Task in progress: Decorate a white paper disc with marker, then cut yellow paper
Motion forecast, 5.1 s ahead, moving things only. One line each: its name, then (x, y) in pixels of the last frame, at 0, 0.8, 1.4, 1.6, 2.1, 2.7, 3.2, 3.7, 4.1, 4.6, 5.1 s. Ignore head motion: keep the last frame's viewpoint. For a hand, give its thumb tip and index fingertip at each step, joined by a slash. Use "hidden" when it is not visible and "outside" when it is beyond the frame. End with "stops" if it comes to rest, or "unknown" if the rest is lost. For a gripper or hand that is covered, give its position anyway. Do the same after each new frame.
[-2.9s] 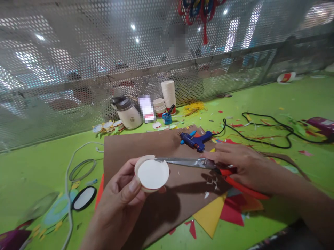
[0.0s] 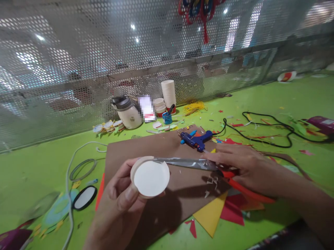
white paper cup base with red stripe: (150, 178) (149, 178) (146, 176) (144, 174) (136, 175) (148, 170) (166, 184) (171, 170) (173, 171) (167, 164) (155, 159)
large scissors with red and yellow handles: (217, 167) (216, 167) (217, 167) (216, 167) (213, 159) (201, 170) (209, 188) (209, 188) (209, 188) (209, 188) (199, 170)
left hand: (143, 182)/(149, 162) (141, 183)/(147, 162) (134, 169)/(147, 161) (130, 170)/(142, 161) (119, 171)/(135, 161) (139, 160)/(146, 159) (161, 163)/(170, 174) (160, 168)/(165, 157) (182, 183)/(173, 159) (170, 171)/(163, 151) (155, 160)/(152, 147)
right hand: (225, 167)/(202, 164) (225, 166)/(202, 163) (227, 164)/(205, 164) (225, 163)/(204, 162) (218, 160)/(203, 155) (209, 174)/(201, 166) (182, 188)/(178, 191) (181, 181)/(185, 176) (182, 181)/(188, 173) (183, 162)/(181, 160) (221, 184)/(199, 168)

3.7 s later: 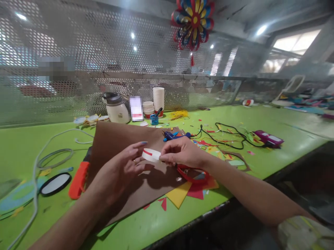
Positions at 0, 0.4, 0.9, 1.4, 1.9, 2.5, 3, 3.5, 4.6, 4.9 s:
white paper cup base with red stripe: (151, 155) (153, 156) (149, 151) (139, 147) (130, 144) (129, 145) (131, 146) (134, 148) (137, 147) (137, 147)
large scissors with red and yellow handles: (180, 168) (180, 168) (180, 168) (176, 163) (179, 157) (175, 156) (175, 159) (177, 159) (180, 160) (181, 160)
left hand: (143, 153)/(148, 146) (159, 164)/(155, 148) (151, 155)/(147, 142) (139, 147)/(137, 138) (137, 146)/(130, 137) (137, 148)/(128, 138) (139, 152)/(132, 140) (141, 152)/(134, 142) stops
right hand: (159, 162)/(163, 161) (159, 163)/(165, 159) (162, 149)/(161, 149) (192, 174)/(176, 162) (184, 160)/(178, 155) (182, 162)/(168, 150) (186, 161)/(169, 153) (185, 159)/(171, 154) (188, 159)/(174, 156) (188, 161)/(174, 156)

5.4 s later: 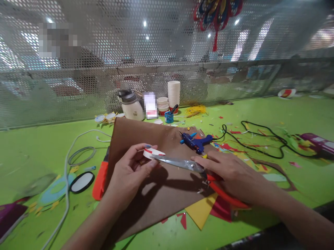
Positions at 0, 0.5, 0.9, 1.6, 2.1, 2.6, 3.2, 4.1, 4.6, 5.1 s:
white paper cup base with red stripe: (153, 153) (153, 154) (150, 154) (149, 154) (148, 151) (151, 151) (150, 152) (171, 168) (171, 167) (172, 164)
large scissors with red and yellow handles: (202, 169) (202, 169) (200, 169) (200, 171) (203, 159) (195, 171) (192, 173) (202, 185) stops
left hand: (159, 159)/(152, 150) (159, 159)/(152, 150) (158, 159)/(151, 150) (157, 160)/(149, 150) (152, 154)/(144, 147) (153, 156)/(145, 149) (150, 155)/(145, 148) (174, 170)/(170, 166) (174, 172)/(170, 165) (174, 175)/(163, 170)
right hand: (211, 170)/(193, 162) (211, 171)/(194, 163) (209, 170)/(193, 161) (209, 175)/(192, 165) (209, 166)/(196, 154) (201, 176)/(194, 169) (201, 178)/(192, 168) (178, 176)/(178, 169) (181, 175)/(180, 167) (184, 170)/(177, 158)

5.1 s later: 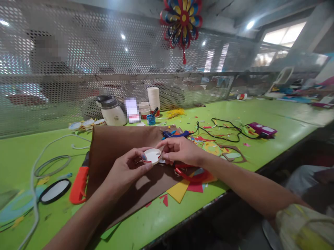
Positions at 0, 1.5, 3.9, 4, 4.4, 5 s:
white paper cup base with red stripe: (152, 156) (152, 155) (134, 154) (134, 153) (126, 148) (118, 143)
large scissors with red and yellow handles: (176, 167) (176, 167) (176, 167) (176, 167) (173, 164) (174, 149)
left hand: (154, 165)/(145, 163) (146, 152)/(157, 145) (129, 147)/(135, 148) (128, 146)/(134, 147) (115, 141)/(125, 139) (108, 141)/(115, 132)
right hand: (163, 159)/(157, 151) (154, 155)/(154, 149) unknown

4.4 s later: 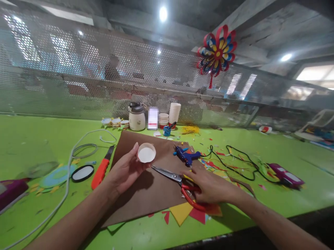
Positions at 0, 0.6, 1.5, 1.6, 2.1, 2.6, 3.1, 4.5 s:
white paper cup base with red stripe: (146, 153) (142, 147) (149, 151) (148, 151) (149, 153) stops
large scissors with red and yellow handles: (182, 181) (186, 166) (183, 179) (183, 179) (183, 180) (184, 183) (181, 183) (179, 185)
left hand: (140, 144)/(147, 145) (136, 144)/(142, 137) (147, 153)/(149, 143) (147, 154)/(149, 143) (147, 155)/(149, 144) (146, 155)/(150, 144) (145, 153)/(151, 145) (142, 155)/(148, 145)
right hand: (195, 195)/(182, 177) (187, 176)/(182, 172) (180, 196)/(174, 185) (180, 195)/(174, 185) (180, 196)/(174, 186) (179, 197)/(173, 186) (180, 197)/(176, 194) (179, 198)/(176, 198)

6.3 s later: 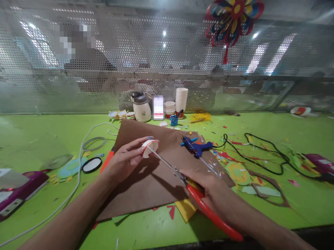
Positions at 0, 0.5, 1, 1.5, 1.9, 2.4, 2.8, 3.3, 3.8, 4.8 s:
large scissors with red and yellow handles: (185, 181) (187, 181) (187, 180) (186, 180) (187, 181) (186, 179) (191, 177) (190, 180) (191, 180) (191, 176)
right hand: (188, 192)/(175, 188) (194, 192)/(183, 196) (195, 193)/(185, 195) (195, 194)/(183, 194) (196, 196)/(187, 197) (186, 191)/(185, 196) (190, 192)/(185, 194) (188, 195)/(184, 197) (186, 197)/(192, 204) (186, 193)/(191, 205)

